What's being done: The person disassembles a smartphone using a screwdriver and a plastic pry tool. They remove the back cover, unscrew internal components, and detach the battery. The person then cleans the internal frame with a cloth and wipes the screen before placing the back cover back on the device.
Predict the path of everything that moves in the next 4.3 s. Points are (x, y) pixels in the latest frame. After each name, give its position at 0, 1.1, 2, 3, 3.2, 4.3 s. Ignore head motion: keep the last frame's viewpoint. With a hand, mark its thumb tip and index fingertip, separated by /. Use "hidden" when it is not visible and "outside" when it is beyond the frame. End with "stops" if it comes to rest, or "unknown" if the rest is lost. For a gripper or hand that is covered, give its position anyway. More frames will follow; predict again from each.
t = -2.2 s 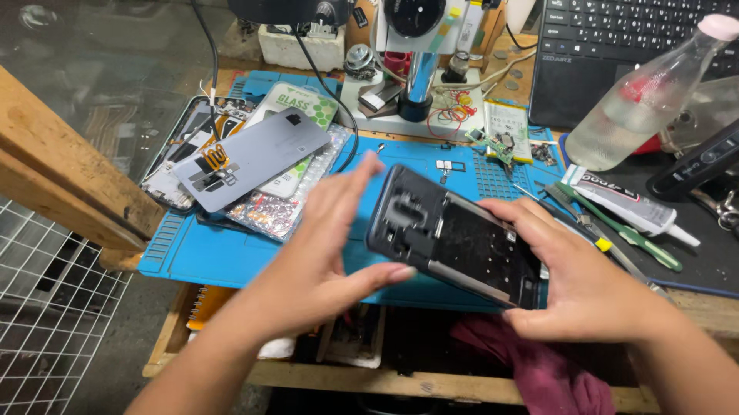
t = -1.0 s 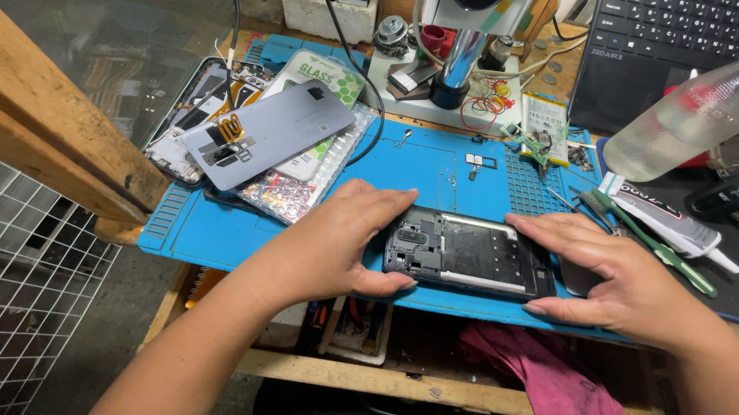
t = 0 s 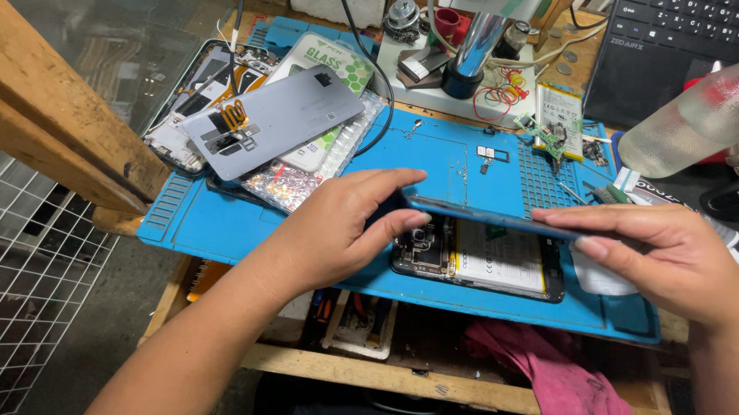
dark blue phone back cover: (497, 219) (557, 71) (564, 96) (550, 119) (550, 117) (556, 116)
left hand: (421, 222)/(421, 181) (404, 224)/(422, 196) (409, 193)/(425, 153) (392, 145)/(426, 124) (378, 156)/(405, 129) (392, 150)/(414, 124)
right hand: (583, 244)/(556, 216) (640, 80)/(635, 67) (635, 114)/(634, 102) (628, 125)/(624, 114) stops

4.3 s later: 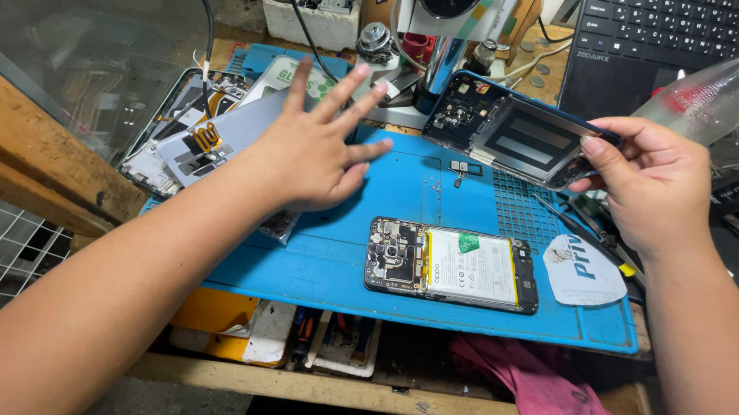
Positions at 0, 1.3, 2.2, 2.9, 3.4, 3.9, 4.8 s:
dark blue phone back cover: (520, 131) (534, 115) (450, 122) (444, 113) (438, 114) stops
left hand: (364, 169)/(386, 143) (377, 177)/(386, 164) (407, 167)/(417, 170) (397, 162)/(397, 155) (355, 145)/(361, 141) (337, 227)/(341, 213) (390, 310)/(382, 211)
right hand: (587, 139)/(585, 127) (606, 131)/(604, 125) (511, 117)/(503, 105) (499, 109)/(502, 83) (513, 135)/(503, 118) (367, 168)/(371, 158) (442, 257)/(424, 239)

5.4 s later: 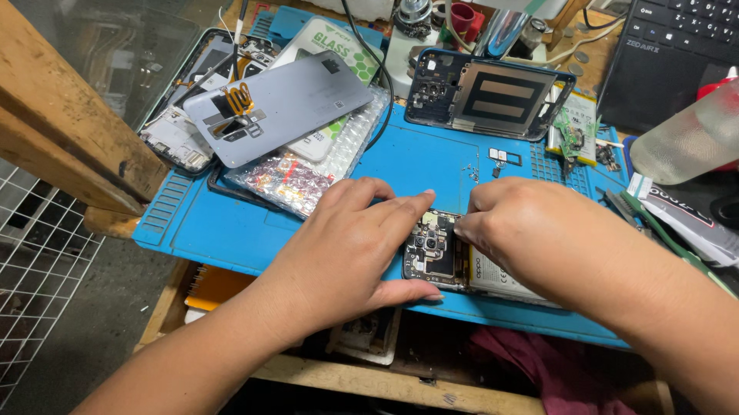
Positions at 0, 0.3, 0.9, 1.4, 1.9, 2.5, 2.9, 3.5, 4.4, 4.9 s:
silver phone battery with yellow edge: (497, 276) (497, 276) (497, 276) (497, 276) (497, 276) (497, 276) (497, 276) (497, 276) (516, 258) (516, 261)
left hand: (434, 301)/(427, 196) (434, 301)/(426, 196) (429, 300)/(424, 199) (432, 300)/(425, 196) (429, 302)/(423, 195) (429, 301)/(427, 196) (431, 300)/(444, 219) (432, 297)/(432, 209) (434, 298)/(437, 218) (432, 301)/(438, 220)
right hand: (473, 248)/(462, 237) (470, 259)/(477, 248) (495, 261)/(469, 244) (487, 260)/(449, 245) (509, 272)/(471, 259) (549, 261)/(501, 226) (516, 245)/(519, 220) (519, 243)/(497, 226) (561, 238)/(540, 216) (518, 254)/(525, 195)

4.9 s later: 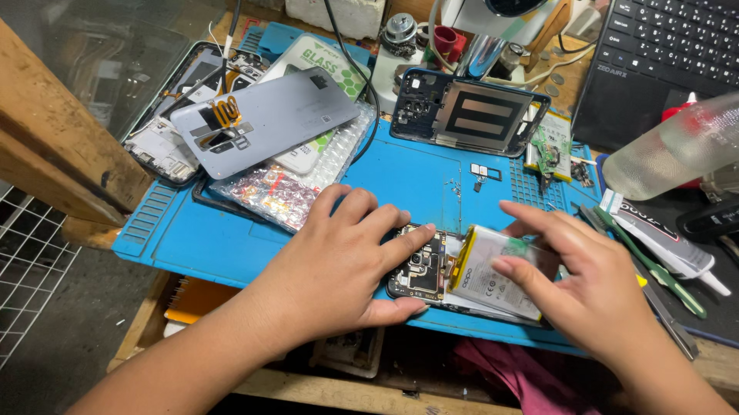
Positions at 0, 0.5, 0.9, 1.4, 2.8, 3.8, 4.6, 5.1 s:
silver phone battery with yellow edge: (500, 272) (497, 274) (504, 273) (495, 272) (493, 278) (495, 279) (486, 273) (478, 276)
left hand: (419, 311)/(426, 231) (418, 312)/(423, 232) (420, 314)/(422, 231) (418, 322)/(423, 228) (416, 327)/(428, 243) (419, 326)/(438, 292) stops
right hand: (501, 265)/(508, 208) (490, 244)/(481, 244) (500, 230)/(486, 246) (483, 271)/(468, 218) (473, 334)/(460, 236) (465, 334)/(457, 236) (467, 317)/(463, 232) (449, 320)/(459, 233)

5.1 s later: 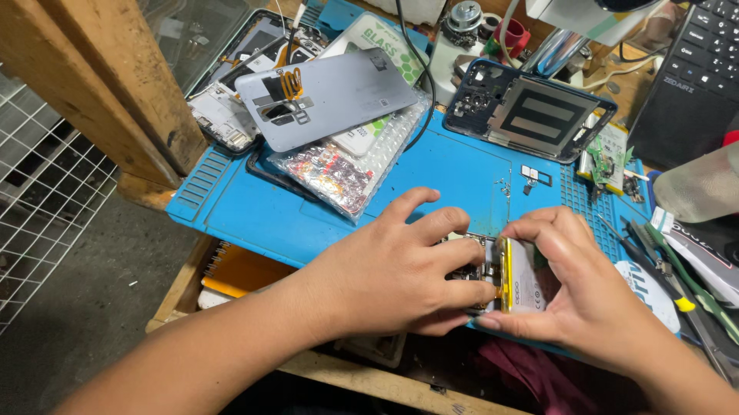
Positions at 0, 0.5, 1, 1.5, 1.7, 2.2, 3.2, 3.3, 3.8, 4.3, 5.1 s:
opened smartphone body: (505, 280) (502, 276) (496, 284) (506, 283) (524, 284) (519, 271) (603, 241) (626, 259) (659, 307) (681, 313) (658, 304)
silver phone battery with yellow edge: (531, 279) (533, 273) (528, 279) (532, 282) (555, 285) (554, 274) (614, 281) (615, 314) hidden hidden hidden
left hand: (461, 318)/(481, 288) (460, 317)/(480, 290) (458, 327)/(472, 278) (484, 317)/(500, 256) (499, 291)/(501, 264) (493, 325)/(518, 221) (624, 336)/(615, 178) (627, 354)/(642, 189) (584, 384)/(712, 252) (609, 390)/(735, 271) (592, 380)/(699, 249)
right hand: (488, 321)/(507, 234) (496, 316)/(505, 235) (494, 322)/(514, 224) (566, 346)/(564, 255) (560, 348)/(561, 271) (551, 314)/(551, 247) (587, 342)/(652, 246) (567, 359)/(653, 276) (563, 372)/(666, 318) (577, 384)/(694, 288) (588, 384)/(633, 277)

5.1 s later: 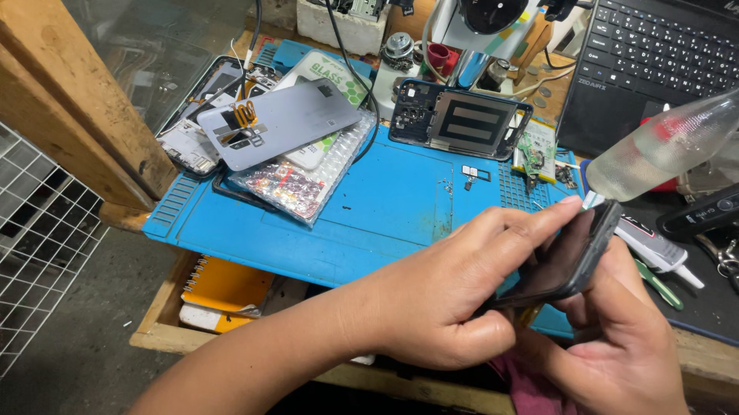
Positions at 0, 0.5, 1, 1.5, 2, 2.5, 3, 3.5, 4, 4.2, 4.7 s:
opened smartphone body: (554, 261) (561, 268) (544, 249) (525, 243) (494, 220) (488, 224) (475, 214) (461, 213) (451, 221) stops
silver phone battery with yellow edge: hidden hidden hidden hidden (496, 257) (494, 260) (497, 230) (486, 217) (486, 222) stops
left hand: (500, 324)/(557, 206) (519, 338)/(562, 212) (523, 326)/(538, 185) (492, 329)/(524, 190) (505, 282)/(497, 175) (503, 265)/(494, 184) (493, 211)/(489, 194) (479, 200)/(476, 194) (467, 214)/(462, 182) (471, 217)/(462, 178) (474, 218)/(462, 174)
right hand: (510, 335)/(533, 240) (534, 319)/(594, 230) (520, 319)/(534, 253) (485, 334)/(521, 215) (495, 320)/(500, 207) (499, 316)/(484, 222) (518, 288)/(477, 236) (528, 272)/(523, 216) (545, 273)/(528, 233) stops

